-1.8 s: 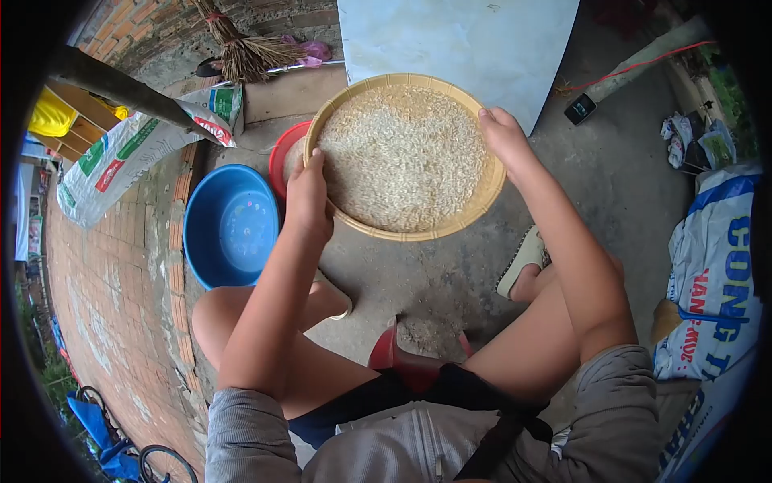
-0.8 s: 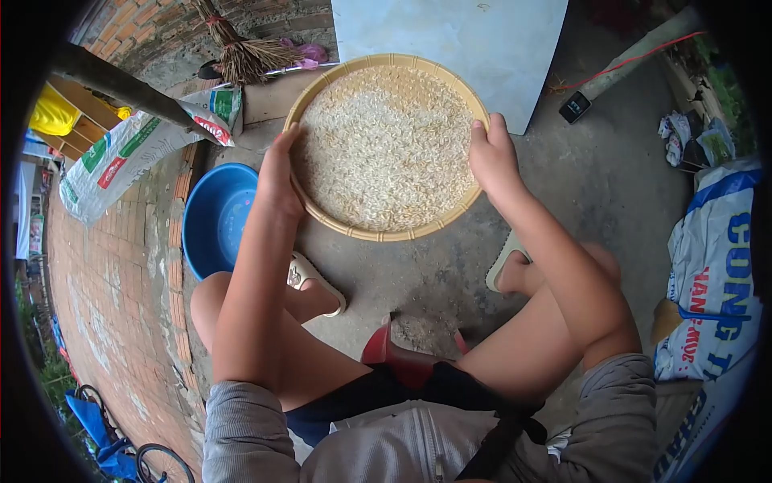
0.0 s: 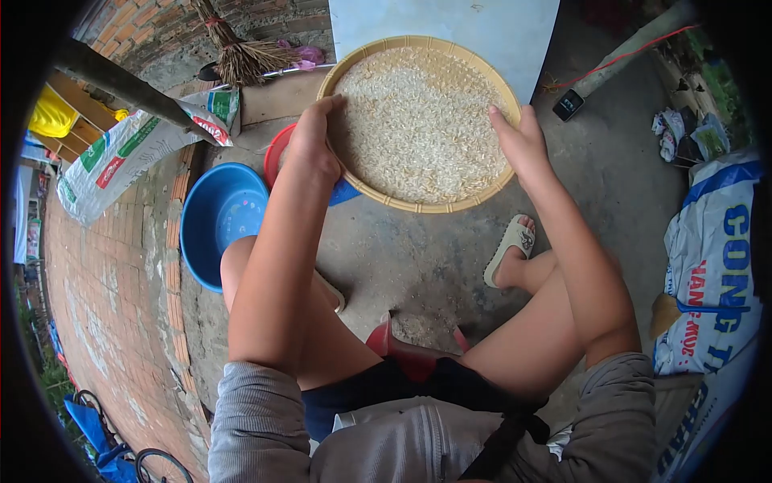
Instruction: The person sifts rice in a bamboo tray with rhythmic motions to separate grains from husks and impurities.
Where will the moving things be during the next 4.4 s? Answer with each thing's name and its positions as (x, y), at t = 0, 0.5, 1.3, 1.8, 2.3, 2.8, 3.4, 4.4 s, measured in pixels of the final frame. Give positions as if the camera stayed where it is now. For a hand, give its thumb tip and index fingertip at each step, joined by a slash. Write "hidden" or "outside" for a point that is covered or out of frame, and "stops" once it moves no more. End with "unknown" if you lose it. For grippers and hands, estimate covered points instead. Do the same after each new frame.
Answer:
round woven bamboo tray of rice: (419, 124) (426, 120) (418, 121) (422, 125) (431, 131) (435, 133) (404, 124) (424, 120)
left hand: (342, 98)/(358, 101) (350, 90)/(334, 94) (340, 92)/(327, 96) (347, 100)/(338, 104) (377, 120)/(361, 114) (384, 134)/(373, 131) (328, 97)/(327, 104) (367, 110)/(354, 100)
right hand: (493, 106)/(502, 115) (488, 117)/(512, 110) (476, 121)/(501, 113) (481, 126)/(507, 111) (483, 116)/(504, 112) (483, 114)/(503, 107) (463, 125)/(491, 116) (496, 100)/(506, 103)

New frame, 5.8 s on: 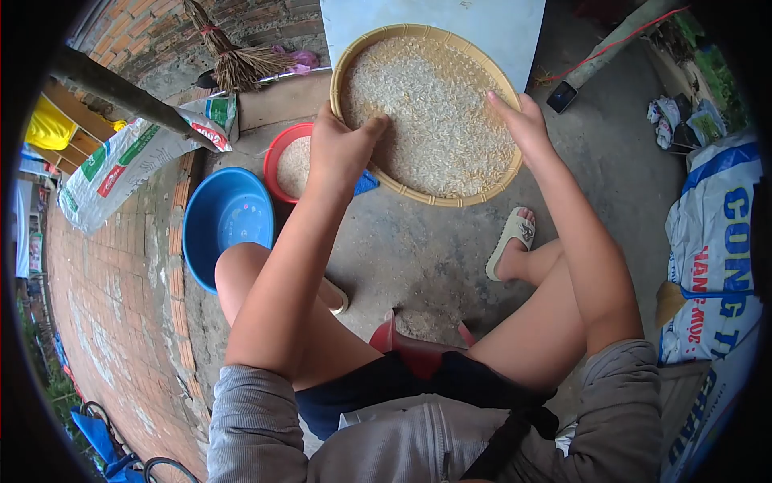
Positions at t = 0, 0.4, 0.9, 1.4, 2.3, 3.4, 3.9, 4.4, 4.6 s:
round woven bamboo tray of rice: (428, 115) (420, 118) (423, 132) (405, 129) (397, 138) (384, 135) (396, 141) (411, 136) (414, 144)
left hand: (380, 111)/(366, 99) (357, 108)/(348, 109) (365, 129)/(361, 130) (323, 116)/(333, 126) (313, 116)/(322, 125) (466, 159)/(466, 117) (462, 162)/(451, 153) (406, 104)/(422, 111) (398, 103)/(409, 107)
right hand: (485, 95)/(491, 101) (481, 98)/(492, 100) (482, 108)/(493, 112) (487, 107)/(491, 115) (483, 122)/(478, 134) (470, 115)/(463, 124) (480, 127)/(472, 132) (490, 122)/(483, 127) (491, 128)/(484, 137)

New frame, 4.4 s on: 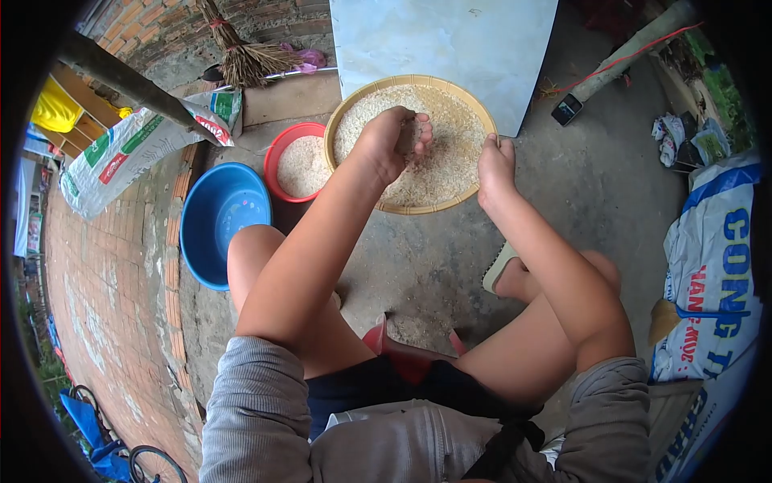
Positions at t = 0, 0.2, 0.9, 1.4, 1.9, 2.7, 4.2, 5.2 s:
round woven bamboo tray of rice: (411, 144) (414, 151) (390, 156) (410, 135) (388, 153) (381, 141) (374, 136) (397, 137)
left hand: (407, 111)/(423, 119) (399, 110)/(410, 115) (357, 89)/(347, 77) (324, 96)/(331, 94) (299, 113)/(308, 111) (286, 115)/(297, 108) (281, 117)/(298, 119) (307, 136)/(317, 133)
right hand: (492, 133)/(484, 138) (492, 140)/(485, 148) (476, 133)/(468, 142) (496, 99)/(484, 111) (486, 121)/(474, 131) (482, 99)/(474, 121) (464, 97)/(466, 114) (479, 93)/(477, 103)

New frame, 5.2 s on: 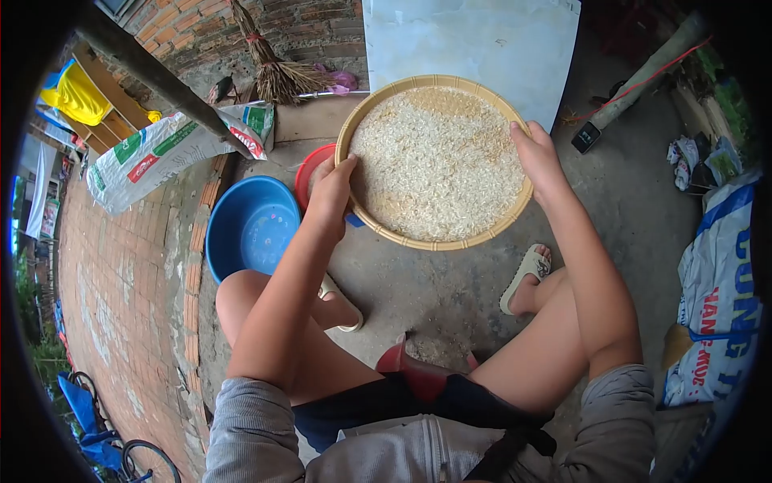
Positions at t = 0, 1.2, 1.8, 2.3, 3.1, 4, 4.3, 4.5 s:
round woven bamboo tray of rice: (434, 162) (484, 177) (548, 226) (494, 205) (484, 210) (463, 211) (434, 209) (445, 205)
left hand: (352, 155)/(361, 153) (404, 163)/(407, 151) (457, 179)/(465, 174) (399, 181)/(402, 168) (389, 181)/(398, 178) (378, 202)/(380, 186) (342, 182)/(352, 179) (359, 189)/(366, 180)
right hand: (509, 124)/(506, 133) (568, 148)/(556, 160) (634, 219)/(616, 207) (586, 199)/(571, 185) (570, 213)/(562, 204) (551, 202)/(545, 188) (524, 217)/(521, 207) (533, 204)/(526, 195)

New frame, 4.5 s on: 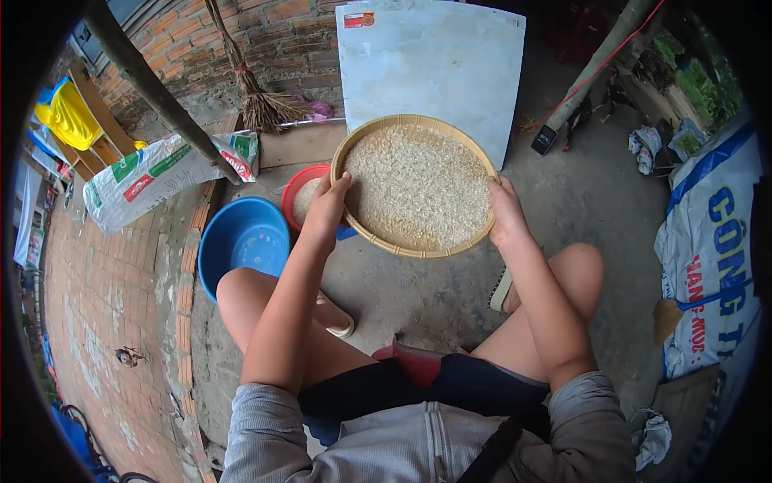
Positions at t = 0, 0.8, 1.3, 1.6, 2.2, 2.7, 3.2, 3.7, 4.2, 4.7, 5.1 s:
round woven bamboo tray of rice: (415, 186) (423, 189) (406, 199) (386, 213) (394, 216) (397, 227) (418, 210) (447, 201) (496, 183) (474, 185) (437, 171)
left hand: (347, 175)/(351, 172) (372, 177)/(350, 150) (436, 211)/(417, 174) (440, 194)/(426, 163) (439, 197)/(432, 172) (459, 237)/(460, 221) (450, 211)/(436, 217) (414, 189)/(423, 190) (393, 168)/(403, 170) (375, 158)/(376, 165) (378, 139)/(386, 146)
right hand: (487, 179)/(481, 175) (495, 179)/(465, 186) (477, 195)/(450, 195) (460, 202)/(431, 207) (470, 197)/(440, 203) (471, 203)/(444, 213) (487, 196)/(459, 201) (505, 207)/(484, 209) (544, 203)/(527, 201) (531, 198)/(512, 196) (511, 166)/(492, 170)

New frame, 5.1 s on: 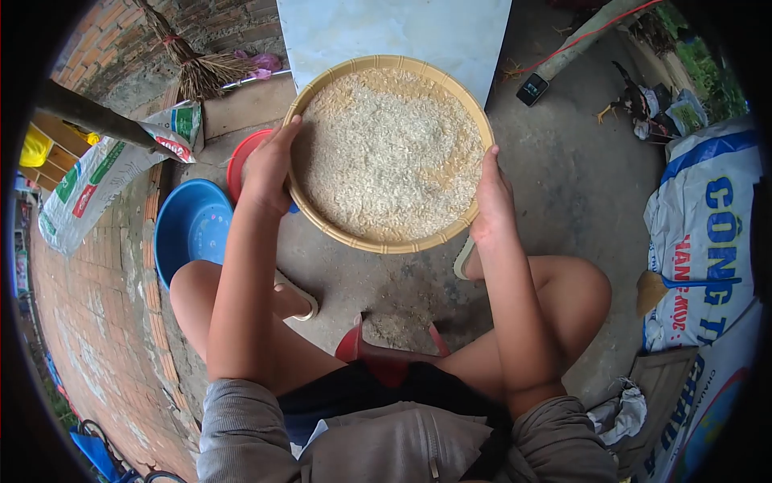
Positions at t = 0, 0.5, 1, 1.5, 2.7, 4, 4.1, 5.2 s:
round woven bamboo tray of rice: (388, 155) (406, 161) (411, 154) (405, 171) (374, 160) (364, 172) (360, 167) (367, 208)
left hand: (299, 119)/(314, 123) (317, 131)/(324, 122) (304, 136)/(303, 107) (305, 153)/(304, 129) (266, 166)/(264, 137) (261, 166)/(275, 152) (252, 166)/(278, 149) (253, 150)/(294, 151)
right hand: (496, 146)/(468, 146) (511, 160)/(491, 157) (537, 162)/(513, 153) (525, 164)/(506, 155) (512, 148)/(489, 135) (480, 158)/(458, 159) (477, 167)/(454, 165) (478, 157)/(453, 154)

